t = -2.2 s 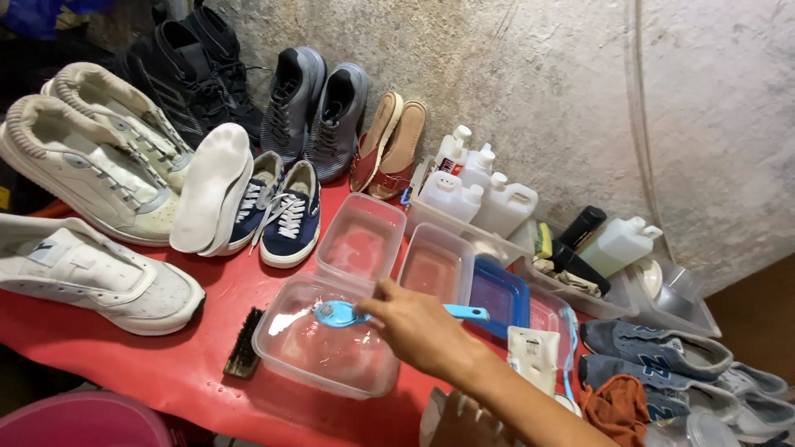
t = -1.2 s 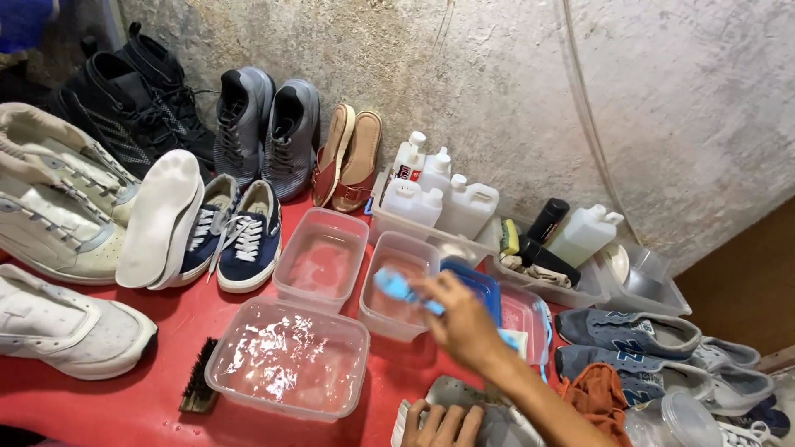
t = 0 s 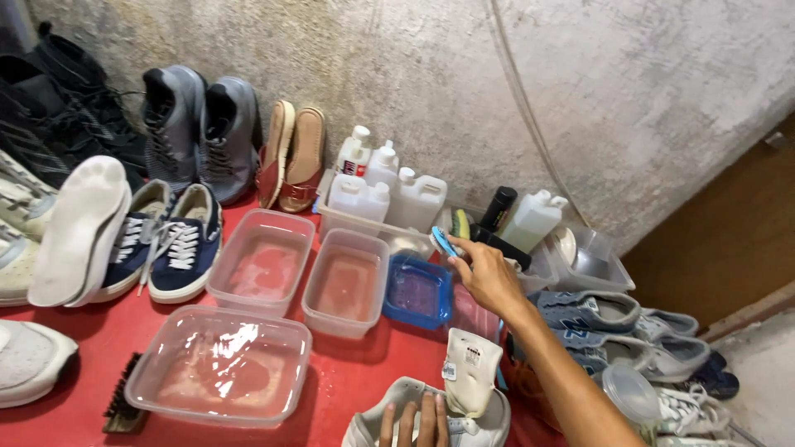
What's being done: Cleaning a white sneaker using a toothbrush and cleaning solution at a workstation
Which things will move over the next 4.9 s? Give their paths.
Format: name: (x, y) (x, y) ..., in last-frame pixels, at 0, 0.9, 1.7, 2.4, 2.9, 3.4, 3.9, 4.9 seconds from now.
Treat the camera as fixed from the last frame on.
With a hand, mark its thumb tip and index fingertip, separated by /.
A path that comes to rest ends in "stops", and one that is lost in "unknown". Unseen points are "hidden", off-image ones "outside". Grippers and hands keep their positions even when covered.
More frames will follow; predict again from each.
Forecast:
light blue long-handled scrub brush: (452, 252) (556, 400) (542, 396) (531, 395) (547, 394) (552, 396) (547, 394) (549, 407)
white sneaker with green heel stripe: (429, 420) (421, 400) (424, 402) (407, 407) (409, 409) (405, 413) stops
left hand: (435, 402)/(441, 399) (451, 403)/(460, 364) (449, 386)/(451, 371) (447, 438)/(445, 380) (453, 446)/(447, 381) outside/(442, 383) stops
right hand: (452, 259)/(447, 240) (511, 394)/(504, 368) (484, 410)/(488, 391) (476, 414)/(478, 394) (481, 409)/(485, 393) (482, 403)/(489, 388) (483, 404)/(489, 383) (483, 400)/(489, 381)

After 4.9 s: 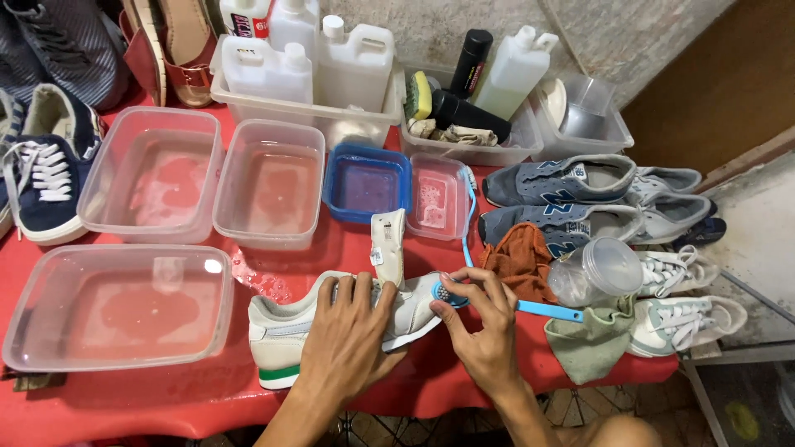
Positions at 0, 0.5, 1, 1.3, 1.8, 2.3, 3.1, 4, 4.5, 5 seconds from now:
light blue long-handled scrub brush: (507, 303) (503, 296) (506, 300) (500, 299) (503, 298) (517, 288) (516, 284) (494, 298) (513, 288) (505, 280)
right hand: (432, 304)/(440, 282) (434, 299)/(440, 276) (431, 318)/(433, 296) (430, 319)/(431, 292) (436, 310)/(439, 292) (439, 300)/(445, 278) (438, 300)/(442, 273) (425, 319)/(427, 292) (450, 296)/(452, 274) (452, 290)/(446, 270)

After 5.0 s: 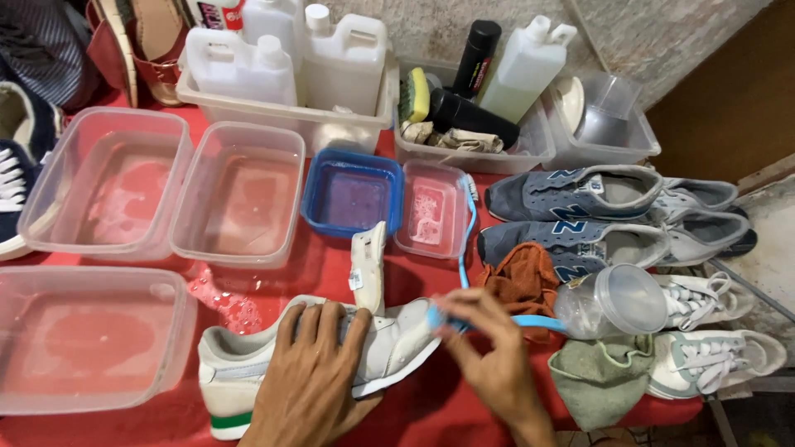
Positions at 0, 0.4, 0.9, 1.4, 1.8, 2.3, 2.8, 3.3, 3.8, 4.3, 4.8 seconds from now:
light blue long-handled scrub brush: (497, 320) (502, 322) (501, 319) (516, 316) (514, 316) (523, 325) (494, 339) (493, 340) (489, 353) (475, 365) (491, 363)
right hand: (434, 330)/(429, 303) (436, 325)/(438, 294) (448, 324)/(440, 298) (441, 318)/(440, 290) (443, 319)/(441, 292) (430, 333)/(433, 299) (412, 363)/(419, 324) (424, 360)/(426, 333) (417, 367)/(423, 342) (410, 376)/(415, 348) (408, 372)/(414, 336)

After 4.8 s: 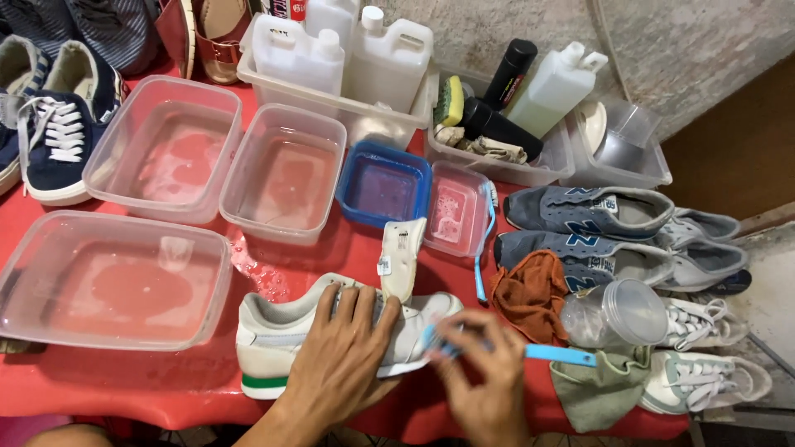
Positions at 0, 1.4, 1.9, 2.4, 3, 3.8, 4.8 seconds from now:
light blue long-handled scrub brush: (508, 348) (584, 386) (600, 415) (625, 422) (656, 435) (561, 437) outside
white sneaker with green heel stripe: (348, 337) (361, 362) (334, 383) (361, 387) (370, 390) (363, 395) (366, 406)
left hand: (401, 376)/(391, 300) (424, 363)/(427, 346) (395, 375)/(401, 381) (414, 404)/(416, 420) (444, 422)/(439, 435) (446, 427)/(454, 437) (440, 443)/(446, 431)
right hand: (430, 349)/(438, 317) (473, 404)/(483, 360) (468, 394)/(482, 369) (525, 417)/(530, 378) (523, 438)/(513, 397) (517, 422)/(531, 405) outside/(524, 438)

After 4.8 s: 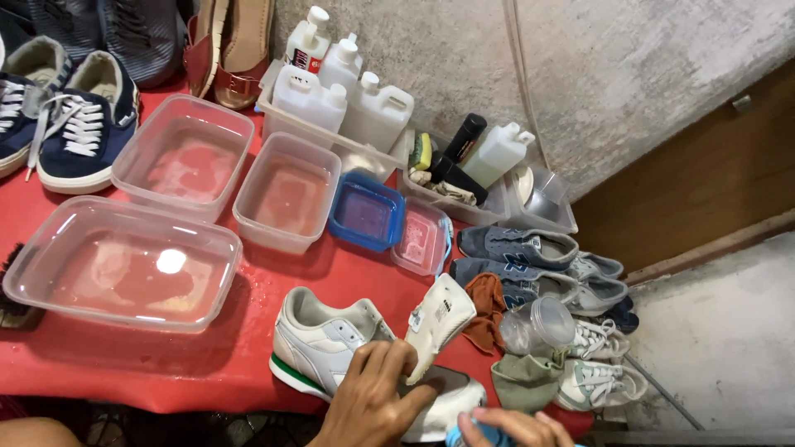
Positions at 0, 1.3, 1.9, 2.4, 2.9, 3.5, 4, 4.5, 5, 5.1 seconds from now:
light blue long-handled scrub brush: (491, 436) (567, 437) outside outside outside outside outside (575, 443) outside outside
left hand: (427, 389)/(430, 382) (445, 424)/(439, 379) (446, 422)/(434, 384) (442, 419)/(428, 390) (442, 426)/(426, 386) (444, 427)/(432, 383) (443, 426)/(434, 381) (430, 430)/(434, 386) (419, 437)/(437, 383) (438, 446)/(436, 384)
right hand: (474, 416)/(479, 401) (453, 423)/(466, 397) (461, 412)/(475, 380) (456, 414)/(472, 375) (452, 415)/(468, 392) (469, 428)/(481, 401) (444, 433)/(460, 409) (463, 411)/(477, 375) (449, 426)/(459, 396) (427, 441)/(442, 411)

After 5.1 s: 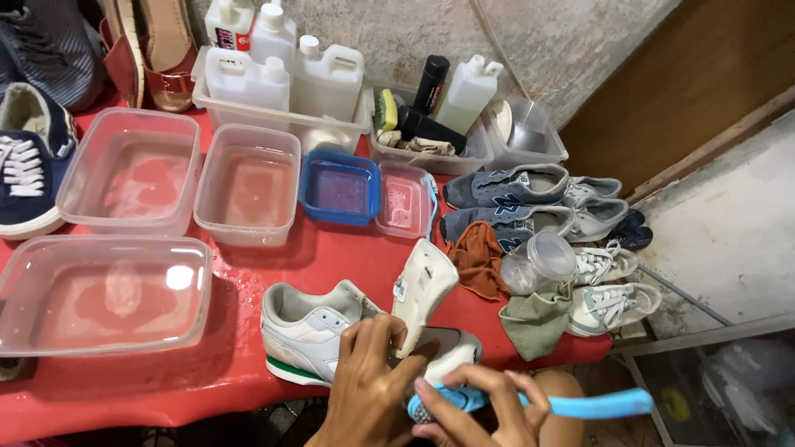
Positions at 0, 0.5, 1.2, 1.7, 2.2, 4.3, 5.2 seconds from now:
light blue long-handled scrub brush: (528, 404) (528, 373) (513, 354) (523, 365) (538, 357) hidden (542, 328)
white sneaker with green heel stripe: (365, 346) (372, 360) (374, 355) (376, 356) (374, 354) (366, 353) (343, 343)
left hand: (436, 409)/(427, 348) (422, 368)/(421, 369) (413, 390)/(405, 375) (444, 362)/(400, 365) (438, 382)/(449, 337) (441, 364)/(447, 335) (385, 355)/(388, 302)
right hand: (426, 405)/(435, 374) (498, 377)/(484, 334) (472, 402)/(448, 379) (490, 399)/(458, 378) (469, 392)/(481, 383) unknown

